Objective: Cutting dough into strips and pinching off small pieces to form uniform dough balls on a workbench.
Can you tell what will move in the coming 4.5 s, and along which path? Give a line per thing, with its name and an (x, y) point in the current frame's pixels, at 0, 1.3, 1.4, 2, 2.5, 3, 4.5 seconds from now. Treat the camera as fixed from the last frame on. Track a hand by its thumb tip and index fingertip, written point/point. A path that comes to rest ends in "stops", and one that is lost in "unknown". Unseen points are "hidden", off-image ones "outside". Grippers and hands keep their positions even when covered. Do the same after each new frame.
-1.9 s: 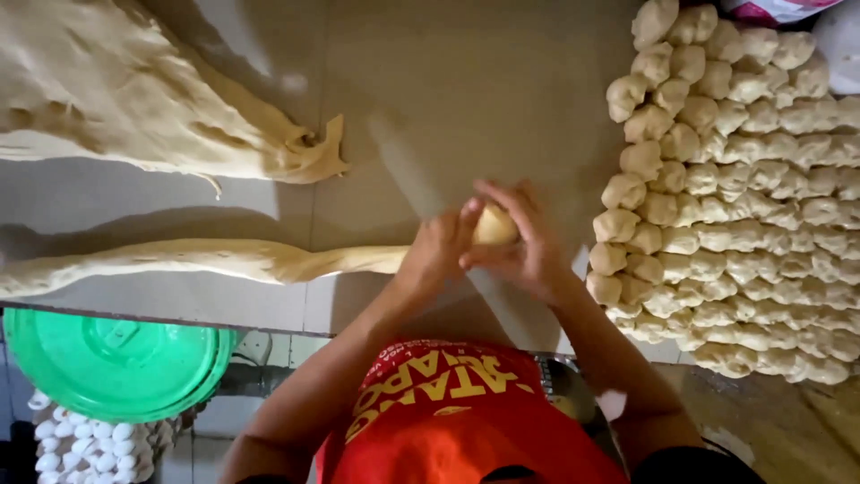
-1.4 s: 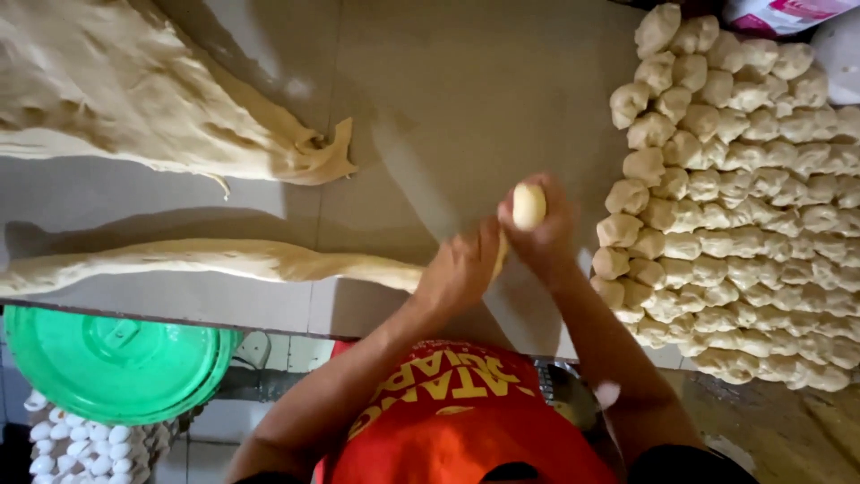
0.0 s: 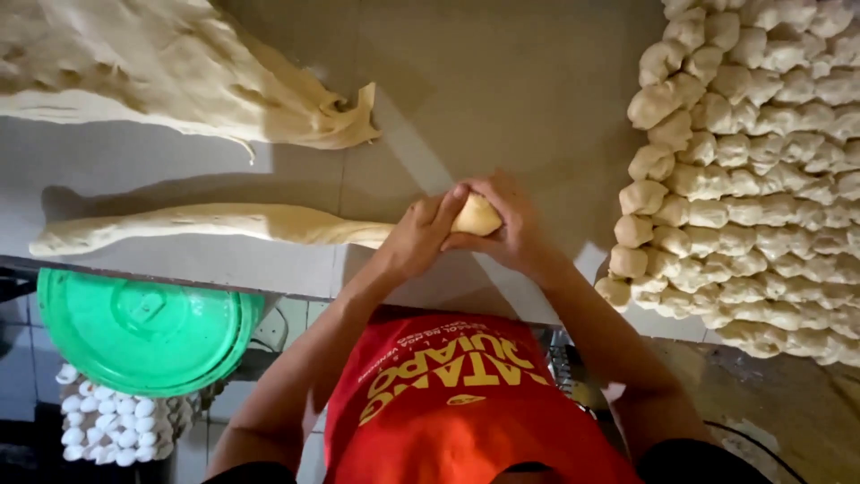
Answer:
long dough rope: (262, 222) (256, 215) (248, 216) (254, 211) (236, 219) (217, 215) (201, 213)
dough ball: hidden hidden (439, 203) (524, 158) (612, 163) stops
dough ball: hidden hidden hidden hidden hidden (401, 212) (607, 195)
left hand: (469, 192)/(473, 230) (413, 214)/(411, 193) (416, 219)/(426, 195) (463, 279)/(441, 291) (391, 218)/(383, 200) (393, 222)/(393, 189) (341, 247)/(328, 196)
right hand: (444, 251)/(457, 191) (455, 189)/(459, 161) (403, 240)/(424, 166) (503, 158)/(536, 139) (570, 159)/(623, 155) (365, 208)/(384, 190) (594, 200)/(623, 188)

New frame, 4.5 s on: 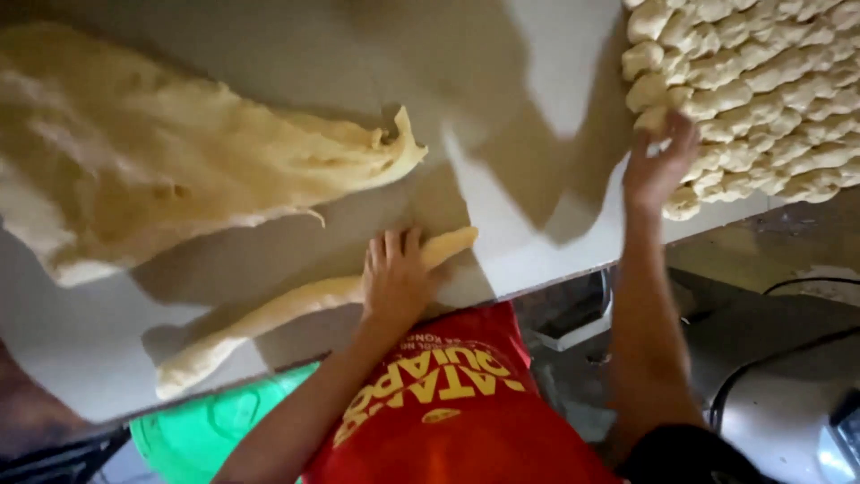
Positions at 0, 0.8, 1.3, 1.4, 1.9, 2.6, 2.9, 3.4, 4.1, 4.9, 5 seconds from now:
long dough rope: (316, 296) (273, 348) (301, 328) (310, 319) (284, 343) (298, 333) (299, 322) (246, 362) (300, 315) (452, 274) (452, 274)
dough ball: hidden (435, 244) (487, 147) (521, 181) hidden hidden hidden hidden hidden hidden hidden
dough ball: hidden hidden hidden hidden (432, 260) (483, 156) (490, 166) (503, 183) (503, 183) hidden hidden
dough ball: hidden hidden hidden hidden hidden hidden hidden (383, 275) (481, 248) (696, 196) hidden
left hand: (447, 270)/(418, 230) (410, 236)/(433, 261) (466, 249)/(463, 222) (436, 259)/(428, 218) (411, 256)/(423, 274) (435, 262)/(424, 242) (394, 266)/(370, 238) (363, 262)/(390, 286) (416, 240)/(425, 197) (703, 132)/(659, 83) (703, 147)/(680, 96)
right hand: (640, 131)/(669, 108) (404, 259)/(410, 239) (469, 175)/(486, 133) (543, 186)/(565, 157) (409, 307)/(411, 236) (450, 184)/(478, 137) (472, 232)/(470, 183) (353, 296)/(361, 263) (465, 249)/(477, 226) (674, 187)/(723, 164) (670, 187)/(716, 161)

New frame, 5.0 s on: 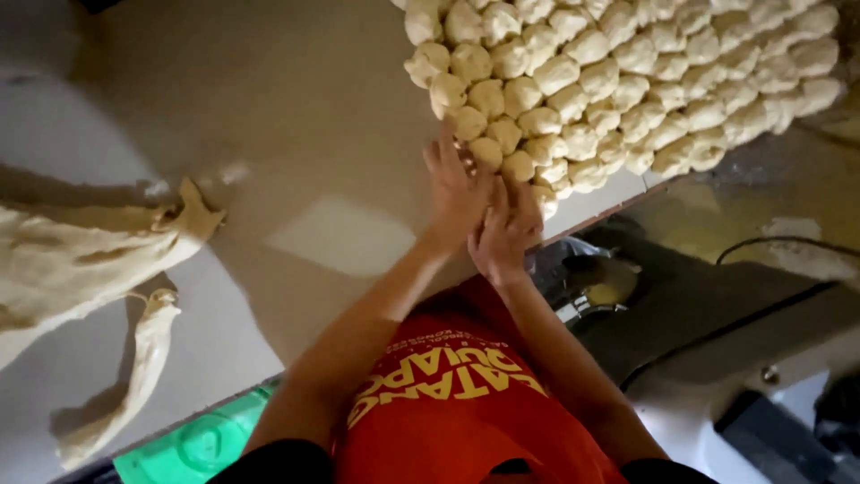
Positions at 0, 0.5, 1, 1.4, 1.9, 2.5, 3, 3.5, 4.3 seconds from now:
long dough rope: (141, 383) (41, 453) (56, 482) (211, 351) (243, 319) (234, 280) (230, 240) (249, 209) (220, 246)
dough ball: hidden hidden hidden hidden hidden (368, 132) (346, 51) outside outside
left hand: (486, 165)/(441, 116) (156, 385)/(98, 377) outside/(78, 478) (149, 410)/(151, 372) (347, 226)/(357, 213) (318, 168)/(307, 144) (339, 169)/(291, 116) (316, 184)/(298, 179) (277, 166)/(304, 168)
right hand: (471, 211)/(497, 180) (290, 323)/(259, 304) (209, 375)/(195, 369) (386, 204)/(384, 187) (372, 220)/(344, 180) (302, 152)/(314, 138) (324, 70)/(293, 37) (318, 131)/(281, 98) (278, 152)/(285, 141)

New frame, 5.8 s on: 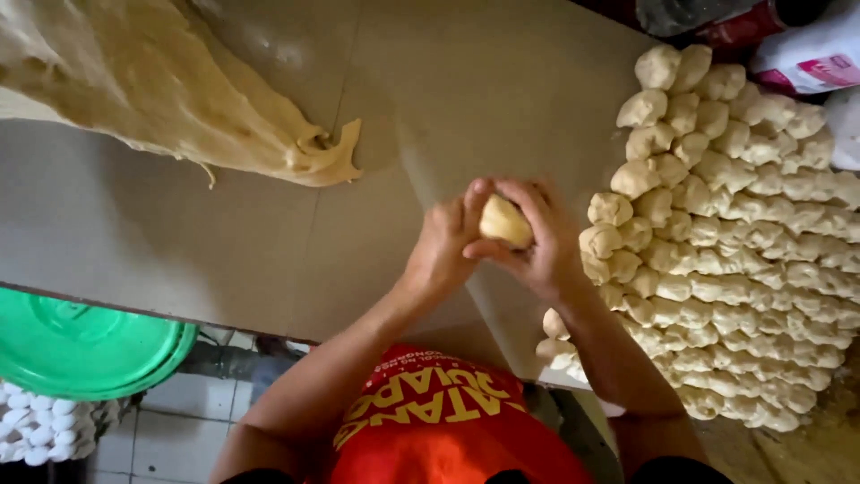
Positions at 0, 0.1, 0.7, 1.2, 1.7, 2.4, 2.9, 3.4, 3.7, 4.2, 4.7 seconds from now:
long dough rope: (464, 231) (460, 235) (456, 226) (446, 245) (488, 291) hidden hidden hidden hidden hidden hidden
long dough strip: hidden hidden hidden hidden hidden hidden hidden hidden hidden (60, 140) (195, 182)
kitchen knife: hidden hidden hidden hidden hidden hidden hidden hidden outside (121, 158) (219, 179)
dough ball: (505, 222) (516, 223) (538, 156) (614, 139) (614, 139) (614, 139) hidden hidden hidden hidden hidden
dough ball: hidden hidden hidden (476, 239) (508, 172) (605, 173) hidden hidden hidden hidden hidden
left hand: (482, 183)/(487, 239) (493, 188)/(494, 234) (455, 248)/(450, 222) (462, 209)/(466, 252) (484, 297)/(491, 278) (632, 132)/(630, 108) (372, 238)/(387, 186) outside (43, 120)/outside (70, 148)/(30, 153) (230, 193)/(195, 193)
right hand: (467, 257)/(499, 178) (474, 239)/(500, 192) (537, 168)/(560, 112) (440, 273)/(463, 203) (500, 180)/(528, 154) (583, 175)/(618, 170) unknown

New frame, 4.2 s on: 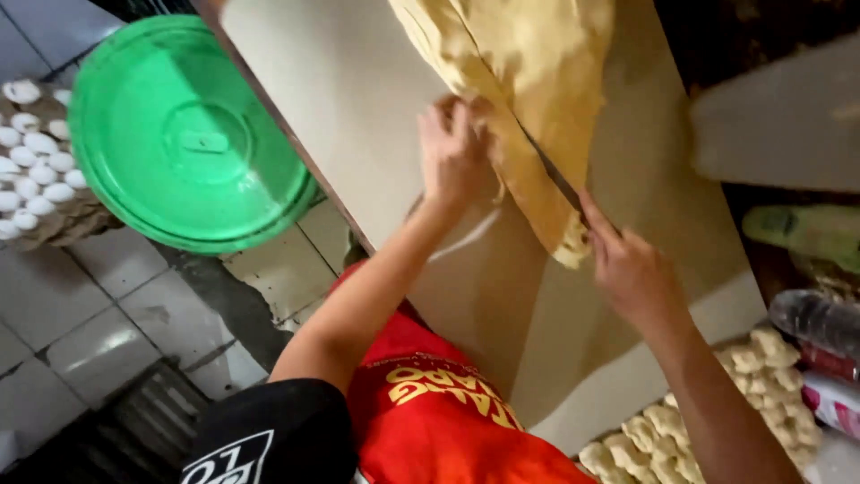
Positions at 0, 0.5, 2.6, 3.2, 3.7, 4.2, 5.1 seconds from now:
long dough strip: (497, 121) (519, 200) (492, 156) (503, 202) (450, 219) (459, 160) (496, 201)
kitchen knife: (559, 181) (567, 225) hidden hidden hidden hidden hidden
left hand: (490, 126)/(474, 112) (525, 221)/(515, 207) (433, 126)/(444, 88) (414, 100)/(437, 63) (398, 89)/(395, 30) outside (528, 326)/(553, 315)
right hand: (590, 240)/(578, 195) (600, 273)/(587, 241) (507, 227)/(536, 204) (581, 312)/(632, 304) (499, 248)/(551, 248) (491, 272)/(558, 251) (592, 345)/(638, 343)

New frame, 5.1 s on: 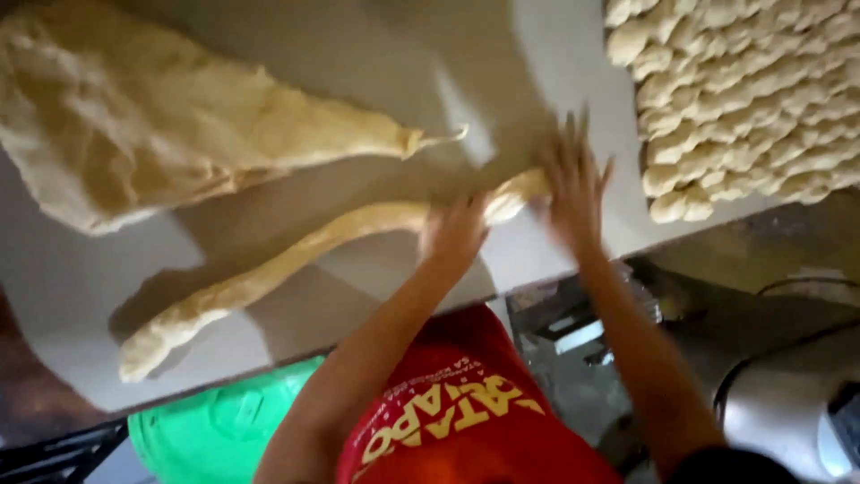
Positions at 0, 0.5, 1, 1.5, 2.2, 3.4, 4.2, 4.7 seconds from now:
long dough strip: (343, 229) (406, 237) (417, 269) (408, 267) (388, 267) (410, 248) (381, 232) (389, 226)
dough ball: hidden hidden hidden (646, 132) (600, 91) (667, 55) hidden hidden
dough ball: hidden hidden hidden hidden hidden hidden (547, 145) (583, 122)
left hand: (486, 231)/(482, 203) (409, 264)/(373, 253) (594, 184)/(570, 172) (579, 179)/(587, 169) (532, 192)/(542, 142) (597, 163)/(572, 109) (531, 151)/(540, 197) (570, 212)/(576, 194)
right hand: (525, 180)/(541, 131) (529, 110)/(562, 60) (620, 168)/(619, 135) (590, 176)/(589, 154) (594, 116)/(595, 97) (550, 174)/(556, 129) (555, 161)/(536, 129) (566, 126)/(586, 107)

